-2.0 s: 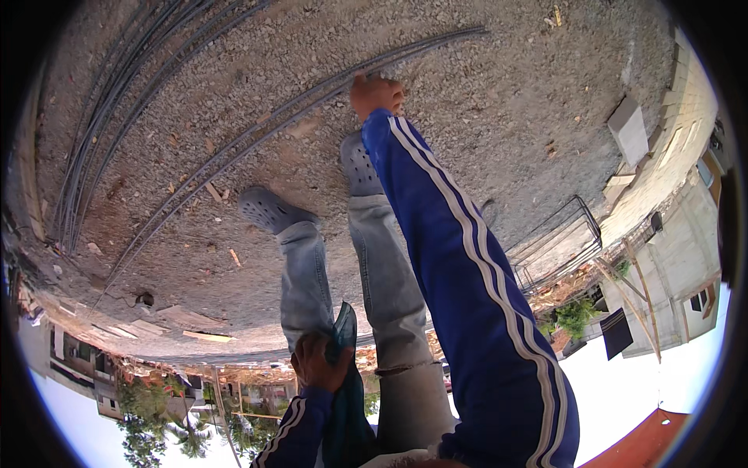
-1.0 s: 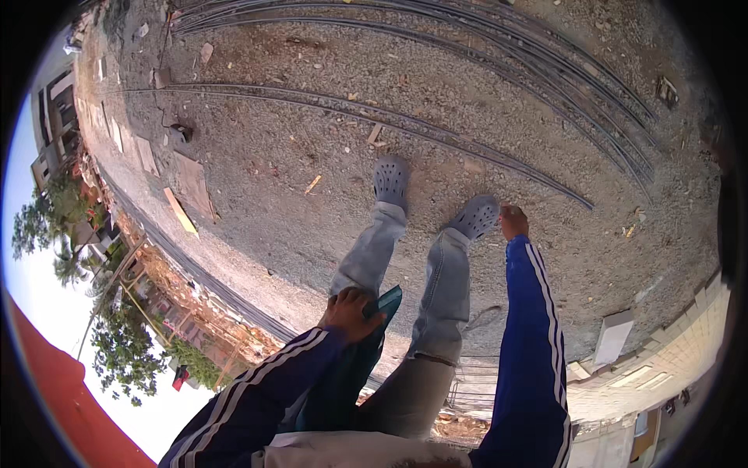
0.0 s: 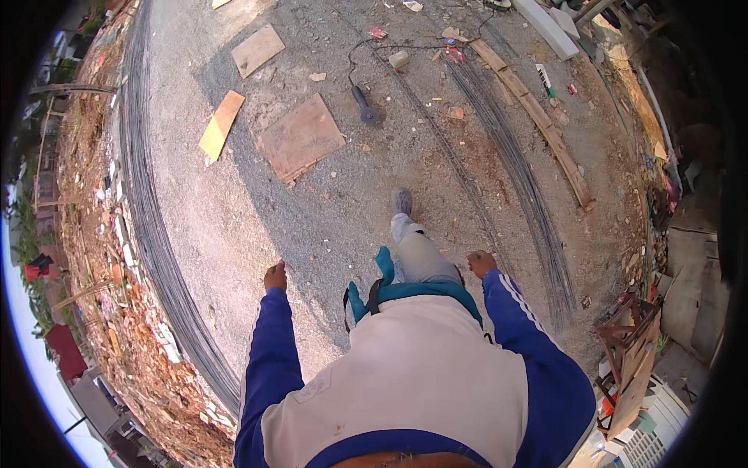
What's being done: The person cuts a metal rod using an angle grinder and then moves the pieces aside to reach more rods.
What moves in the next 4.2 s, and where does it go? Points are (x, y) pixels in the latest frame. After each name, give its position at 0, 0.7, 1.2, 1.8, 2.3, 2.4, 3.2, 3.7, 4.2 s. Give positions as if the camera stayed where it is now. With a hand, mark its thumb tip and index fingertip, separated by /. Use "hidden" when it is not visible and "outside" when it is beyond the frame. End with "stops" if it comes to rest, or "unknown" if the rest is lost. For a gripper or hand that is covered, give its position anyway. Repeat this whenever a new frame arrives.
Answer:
long steel rebar rod: (392, 70) (392, 70) (392, 70) (392, 70) (369, 65) stops
left hand: (282, 261)/(283, 266) (225, 140)/(230, 154) (242, 13)/(238, 20) (348, 25)/(350, 23) (351, 34)/(353, 31) stops
right hand: (468, 252)/(471, 259) (386, 37)/(389, 47) (331, 78)/(334, 89) (377, 76)/(383, 84) (387, 78)/(391, 79) stops

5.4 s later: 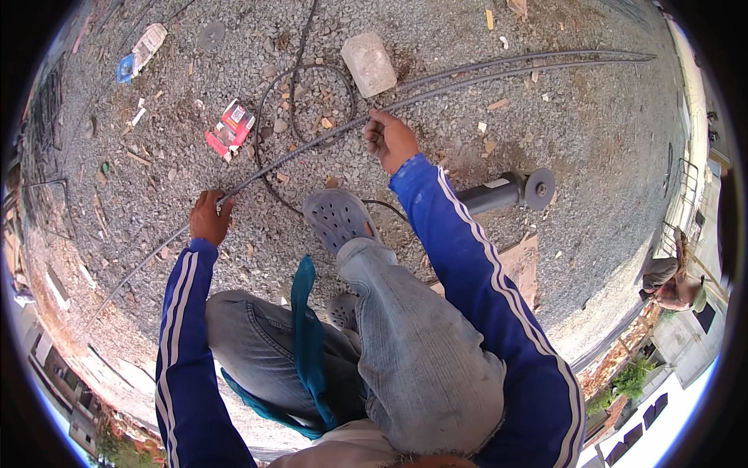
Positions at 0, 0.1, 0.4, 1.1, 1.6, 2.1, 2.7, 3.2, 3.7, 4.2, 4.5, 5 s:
corded angle grinder: (500, 194) (500, 194) (500, 194) (500, 194) (500, 194) (538, 165) (488, 130) (442, 147) (465, 172) (483, 163) (481, 134) (473, 88)
long steel rebar rod: (298, 151) (301, 149) (293, 140) (296, 112) (296, 114) (293, 107) (273, 128) (273, 128) (273, 128) (273, 128) (273, 128) (279, 124)
pale stone block: (368, 64) (368, 64) (368, 64) (372, 80) stops
left hand: (231, 202)/(220, 196) (232, 200)/(221, 195) (215, 197)/(206, 202) (212, 166)/(200, 181) (222, 165)/(217, 162) (217, 155)/(207, 170) (250, 167)/(225, 141) (444, 225)/(432, 183) (450, 231)/(440, 202) (470, 234)/(460, 203) (484, 217)/(457, 172) (240, 155)/(233, 150)
right hand: (373, 117)/(371, 119) (373, 115)/(372, 118) (367, 109)/(372, 113) (365, 110)/(405, 90) (489, 196)/(486, 205) (519, 164)/(515, 158) (456, 155)/(463, 140) (466, 168)/(432, 163) (499, 175)/(452, 156) (522, 163)/(474, 149) (488, 118)/(465, 117) (459, 95)/(471, 83)

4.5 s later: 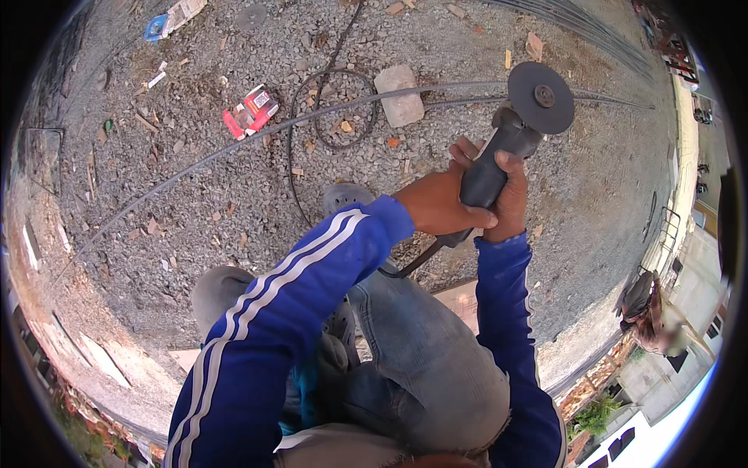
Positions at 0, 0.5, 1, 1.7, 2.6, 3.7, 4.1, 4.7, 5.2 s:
corded angle grinder: (500, 158) (493, 119) (485, 130) stops
left hand: (493, 231)/(468, 191) (260, 138)/(252, 133) (262, 138)/(248, 146) (264, 137)/(249, 148) stops
right hand: (507, 146)/(485, 142) (478, 123)/(489, 114) (469, 138)/(483, 130) stops

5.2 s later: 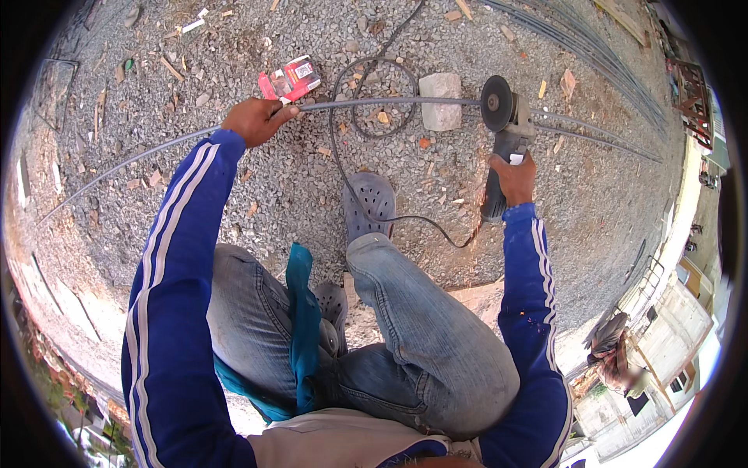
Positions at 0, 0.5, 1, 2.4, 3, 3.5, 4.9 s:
corded angle grinder: (507, 145) (508, 147) hidden (510, 146) (510, 146) (509, 205) (481, 236)
long steel rebar rod: (335, 104) (335, 106) (335, 106) (333, 107) (333, 107) (272, 115) (282, 114)

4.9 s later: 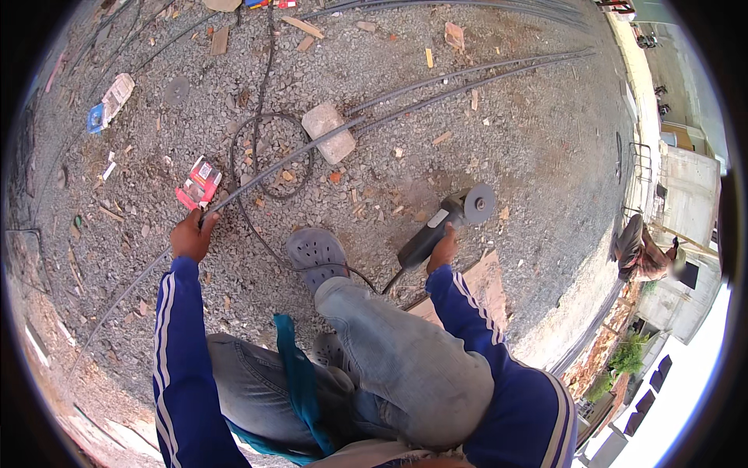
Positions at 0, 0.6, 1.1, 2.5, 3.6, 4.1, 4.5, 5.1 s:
long steel rebar rod: (210, 213) (210, 216) (223, 226) hidden (673, 68) (603, 59) (591, 45) (568, 62)
shorter steel rebar piece: (497, 76) (497, 76) (504, 66) hidden (484, 44) (484, 44) (533, 49) (545, 26)
right hand: (451, 223)/(442, 225) (426, 147)/(423, 151) (415, 82)/(420, 100) unknown

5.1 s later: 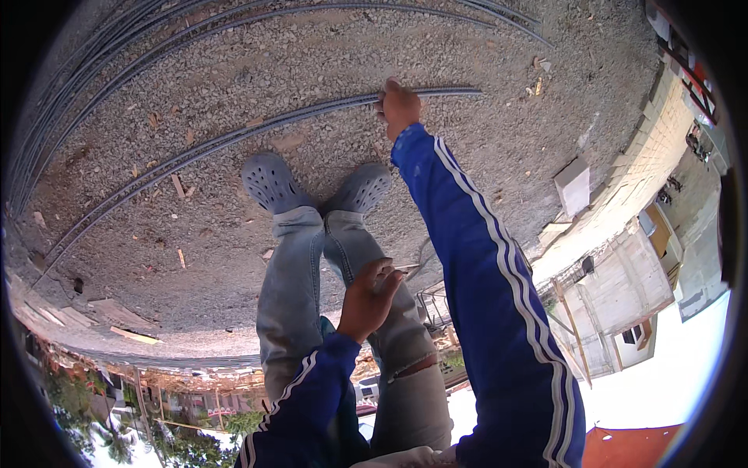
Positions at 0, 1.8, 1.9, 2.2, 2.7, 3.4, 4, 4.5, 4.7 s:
long steel rebar rod: (164, 173) (84, 201) stops
pale stone block: (40, 276) (40, 276) (40, 276) (40, 276) (40, 276) (40, 276) (40, 276) (35, 262) (33, 253)
left hand: (400, 277)/(390, 264) (274, 405)/(272, 388) (272, 406)/(272, 391) (271, 395)/(272, 388) (185, 413)/(189, 405) (106, 386)/(109, 382) (61, 351)/(61, 346) (46, 293)/(44, 286) (46, 286)/(44, 280)
right hand: (385, 75)/(382, 85) (425, 205)/(440, 206) (427, 204)/(442, 208) (145, 378)/(172, 368) (115, 347)/(122, 343) (48, 364)/(50, 358) (62, 322)/(62, 311) (37, 261)/(40, 248) (34, 253)/(37, 240)

